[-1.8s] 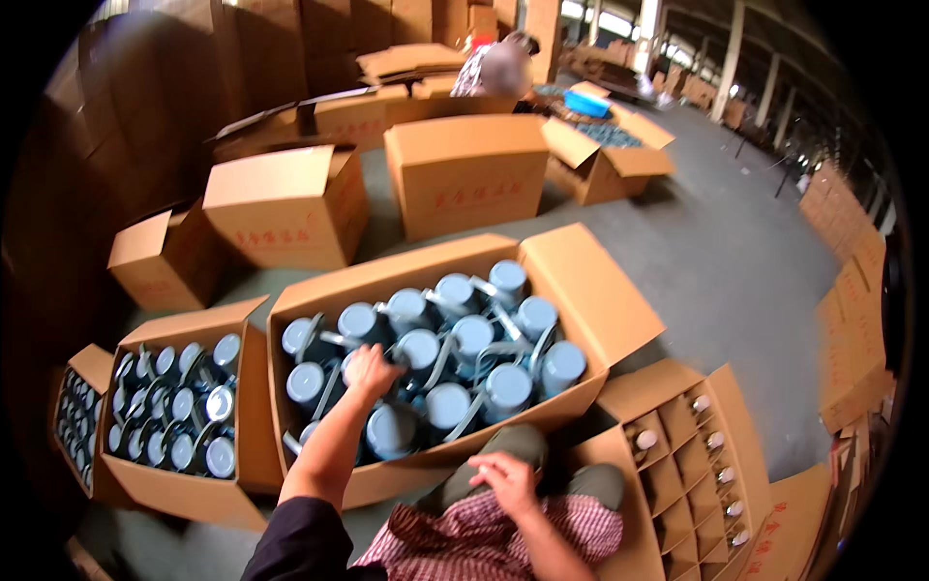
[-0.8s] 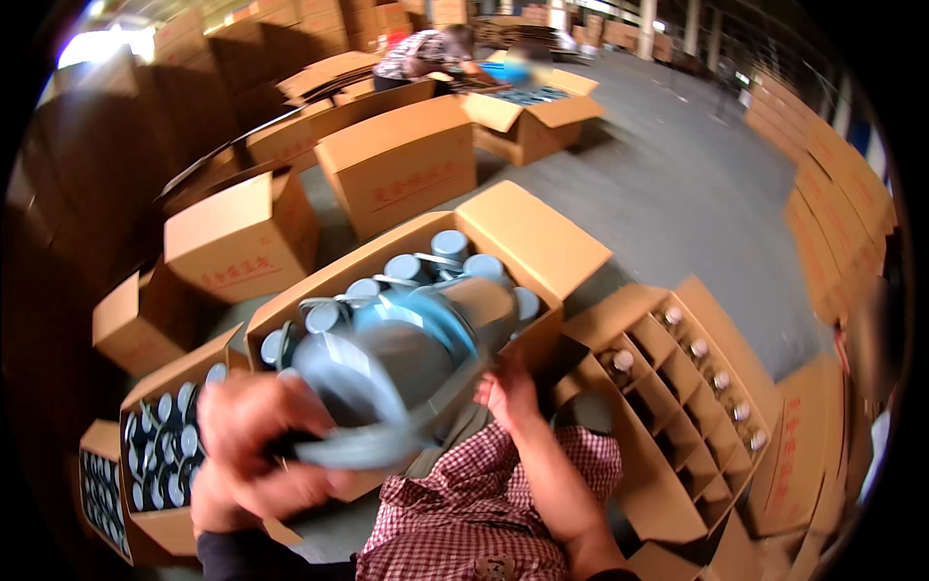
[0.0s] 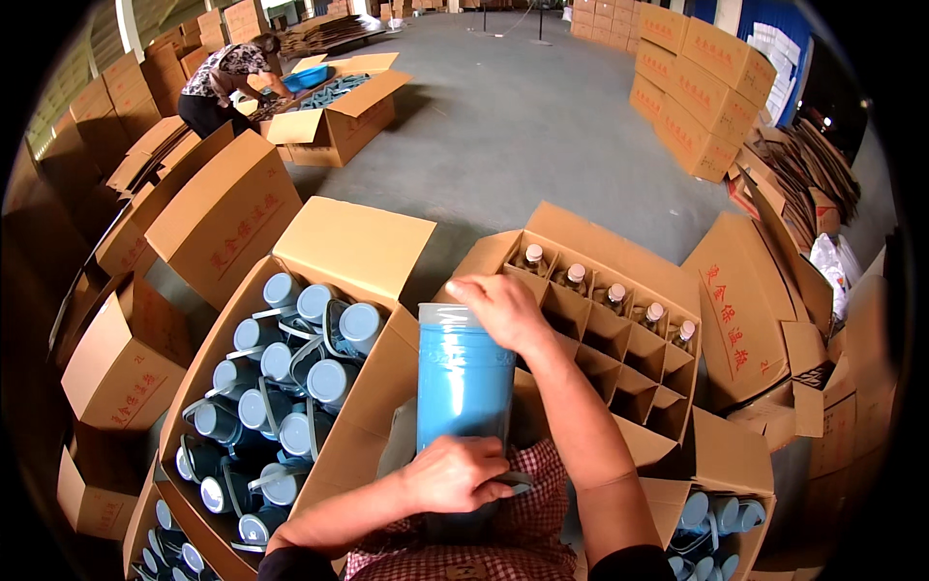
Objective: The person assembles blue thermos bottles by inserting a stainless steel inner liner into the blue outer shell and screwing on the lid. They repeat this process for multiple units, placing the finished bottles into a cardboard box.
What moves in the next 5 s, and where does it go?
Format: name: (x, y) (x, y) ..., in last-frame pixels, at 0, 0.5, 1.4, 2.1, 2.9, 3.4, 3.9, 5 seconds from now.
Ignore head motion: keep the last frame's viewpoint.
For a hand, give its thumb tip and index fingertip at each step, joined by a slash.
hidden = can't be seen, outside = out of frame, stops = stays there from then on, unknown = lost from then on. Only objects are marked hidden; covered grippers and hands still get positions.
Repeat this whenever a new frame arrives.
blue thermos shell with handle: (464, 404) (424, 364) (417, 363) (417, 363) (422, 395) (433, 408) stops
gray round thermos base cap: (457, 314) (415, 307) (412, 269) (305, 292) (426, 306) (442, 320) (434, 329) (467, 333)
shiny silver inner liner: (496, 335) (496, 335) (456, 230) (440, 263) hidden hidden hidden hidden
left hand: (505, 488)/(497, 477) (374, 334)/(398, 306) (424, 283)/(448, 266) (351, 328)/(370, 284) (389, 330)/(417, 309) (447, 410)/(427, 328) (438, 377)/(421, 330) (491, 347)/(476, 319)
right hand: (453, 284)/(458, 292) (432, 273)/(412, 297) (460, 235)/(438, 191) (511, 200)/(465, 199) (509, 259)/(474, 264) (507, 336)/(490, 316) (479, 306)/(480, 328) (519, 273)/(438, 257)

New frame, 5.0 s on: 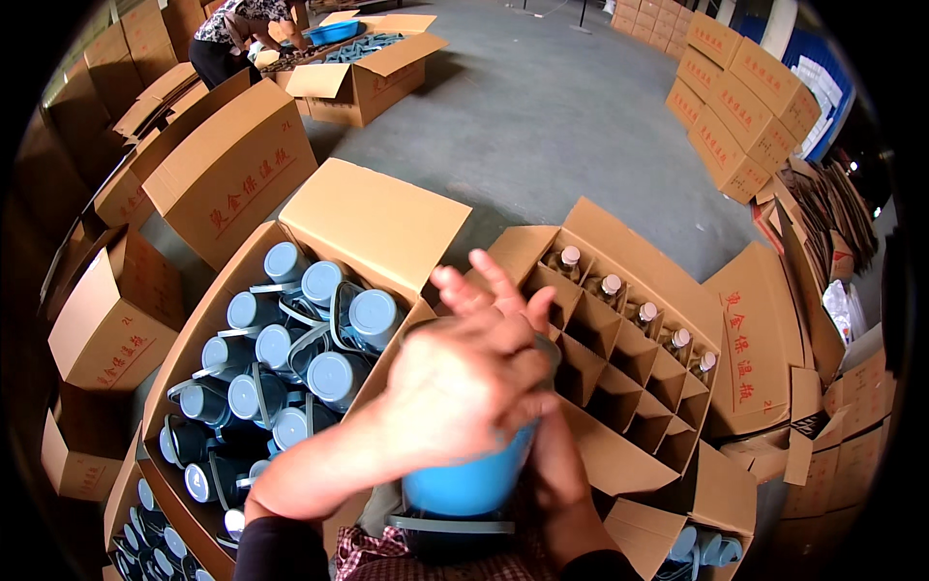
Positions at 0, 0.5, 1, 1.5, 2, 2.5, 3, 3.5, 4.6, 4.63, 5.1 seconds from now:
blue thermos shell with handle: (464, 472) (451, 466) (464, 489) (431, 534) (352, 481) (229, 435) (215, 435) (227, 444) stops
blue thermos shell with handle: (251, 397) (251, 397) (251, 397) (251, 397) (251, 397) (251, 397) (251, 397) (251, 397) (182, 408) (170, 411) (465, 385)
gray round thermos base cap: (508, 370) (507, 363) (484, 417) (506, 418) (248, 399) hidden hidden hidden hidden hidden hidden
left hand: (541, 399)/(528, 364) (511, 411)/(494, 377) (481, 376)/(506, 365) (396, 460)/(426, 458) (302, 464)/(319, 452) (272, 431)/(275, 408) (266, 410)/(265, 394) (284, 391)/(283, 381) (141, 416)/(134, 414) (134, 439)/(126, 432) outside
right hand: (569, 297)/(475, 265) (577, 311)/(467, 318) (519, 418)/(484, 375) (510, 399)/(487, 331) (498, 569)/(487, 519) (259, 481)/(210, 440) (239, 451)/(211, 447) (289, 463)/(276, 461) (367, 440)/(356, 437) (365, 430)/(355, 423) (548, 245)/(486, 242)

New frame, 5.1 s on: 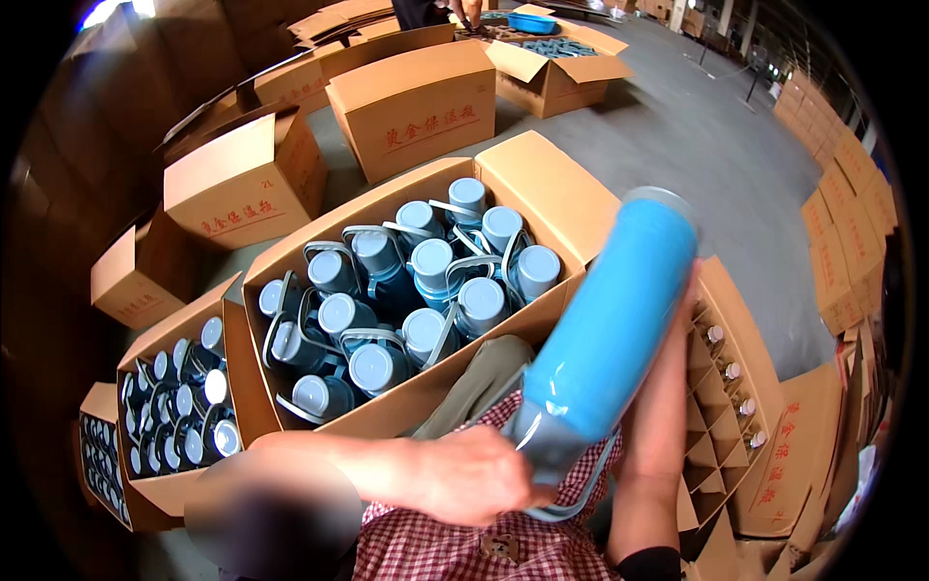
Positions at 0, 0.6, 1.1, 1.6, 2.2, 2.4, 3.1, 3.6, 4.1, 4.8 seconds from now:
blue thermos shell with handle: (602, 341) (578, 398) (554, 388) (567, 410) (567, 410) (567, 410) (567, 410) (567, 410) (554, 436) (535, 473)
gray round thermos base cap: (663, 205) (644, 317) (684, 289) (682, 279) (652, 260) (665, 217) (643, 233) (629, 213) (714, 310) (710, 334)
shiny silver inner liner: (729, 372) (729, 372) (729, 372) (695, 341) (743, 277) (732, 252) (702, 324) (690, 320) hidden hidden
left hand: (500, 498)/(539, 491) (623, 254)/(635, 265) (677, 289)/(668, 285) (679, 296)/(686, 273) (660, 270)/(677, 288) (698, 238)/(720, 256) (678, 254)/(689, 287) (603, 181)/(601, 175) (697, 331)/(701, 308) (677, 401)/(691, 335)
right hand: (697, 261)/(654, 243) (702, 337)/(649, 309) (706, 288)/(656, 261) (695, 335)/(705, 327) (744, 292)/(755, 252) (720, 303)/(711, 271) (746, 323)/(723, 295) (699, 347)/(682, 300) (757, 314)/(728, 298) (741, 394)/(728, 356)

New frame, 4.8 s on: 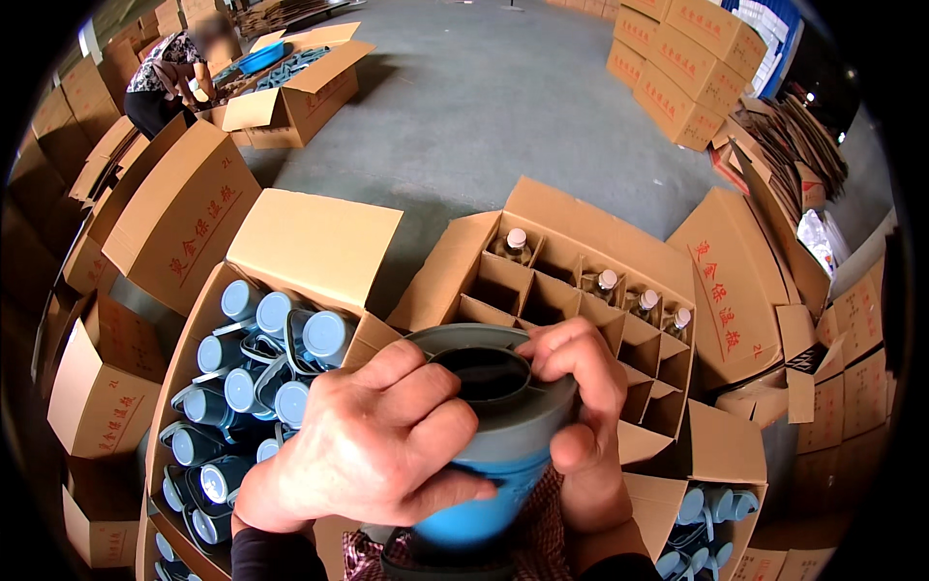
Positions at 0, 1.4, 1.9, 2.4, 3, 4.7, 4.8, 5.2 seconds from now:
blue thermos shell with handle: (472, 501) (406, 449) (398, 434) (419, 441) (433, 462) (393, 470) stops
gray round thermos base cap: (486, 389) (426, 359) (387, 364) (400, 355) (413, 359) (398, 363) (398, 363) (415, 356)
left hand: (481, 495)/(445, 422) (427, 391)/(409, 337) (370, 390)/(368, 359) (355, 360)/(367, 363) (436, 438)/(407, 355) (279, 267)/(343, 276) (295, 267)/(367, 278) (389, 347)/(399, 338)
right hand: (559, 481)/(548, 375) (436, 312)/(409, 338) (433, 310)/(400, 331) (445, 336)/(439, 345) (469, 344)/(465, 342) (659, 357)/(554, 276) (574, 361)/(480, 275) (507, 273)/(454, 327)

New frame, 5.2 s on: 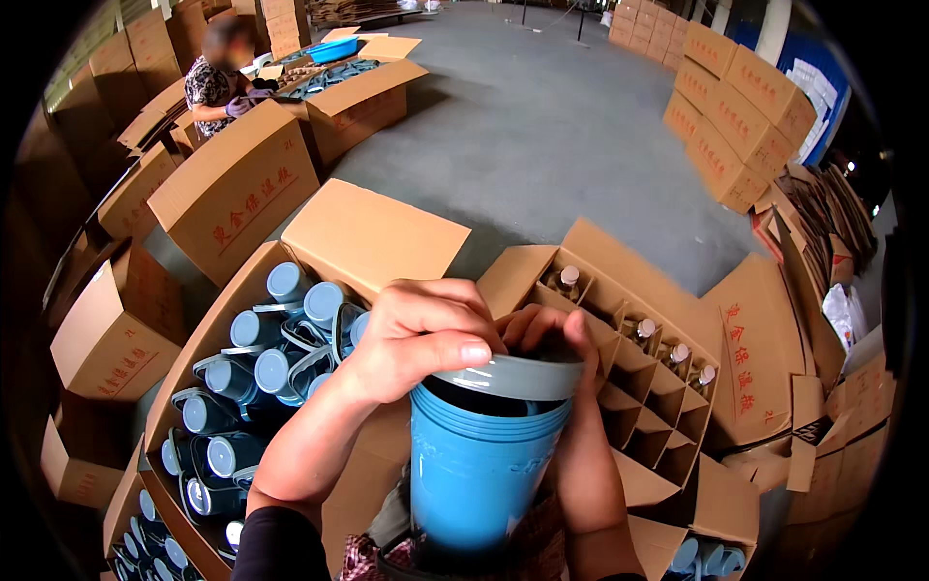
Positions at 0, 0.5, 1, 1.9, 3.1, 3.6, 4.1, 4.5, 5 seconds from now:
blue thermos shell with handle: (479, 472) (479, 472) (488, 493) (512, 490) (467, 538) (461, 549) (463, 527) (356, 481) (255, 440)
gray round thermos base cap: (505, 369) (503, 381) (494, 392) (551, 395) (546, 451) (498, 535) (537, 437) (293, 370) (186, 422)
left hand: (493, 356)/(498, 349) (466, 411)/(467, 385) (478, 498)/(469, 398) (555, 434)/(523, 392) (474, 377)/(516, 366) (511, 458)/(540, 464) (424, 482)/(438, 467) (332, 474)/(341, 465) (284, 455)/(289, 451)
right hand: (588, 307)/(529, 349) (594, 321)/(563, 357) (552, 463)/(554, 398) (640, 352)/(576, 314) (660, 458)/(590, 437) (553, 509)/(525, 473) (596, 376)/(573, 339) (490, 571)/(468, 526) (336, 517)/(333, 495)

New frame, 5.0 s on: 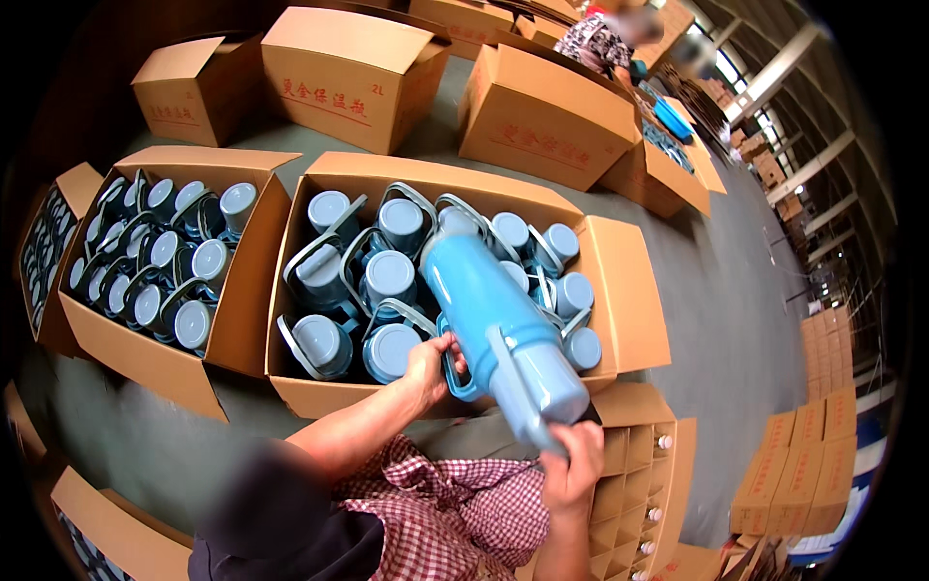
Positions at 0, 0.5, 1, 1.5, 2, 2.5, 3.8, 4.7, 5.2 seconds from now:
blue thermos shell with handle: (493, 322) (461, 301) (486, 282) (497, 260) (502, 264) (446, 294) (466, 280) stops
left hand: (443, 335)/(455, 339) (416, 343)/(429, 354) (419, 357)/(419, 337) (425, 349)/(429, 323) (463, 308)/(445, 267) (387, 347)/(394, 330) (390, 311)/(387, 272) (401, 314)/(406, 276) (511, 324)/(534, 292)
right hand: (536, 446)/(550, 431) (495, 233)/(517, 254) (545, 217)/(558, 238) (564, 207)/(574, 219) (522, 239)/(535, 238) (423, 323)/(421, 309) (493, 369)/(500, 377) (526, 418)/(522, 410) (553, 430)/(552, 424)

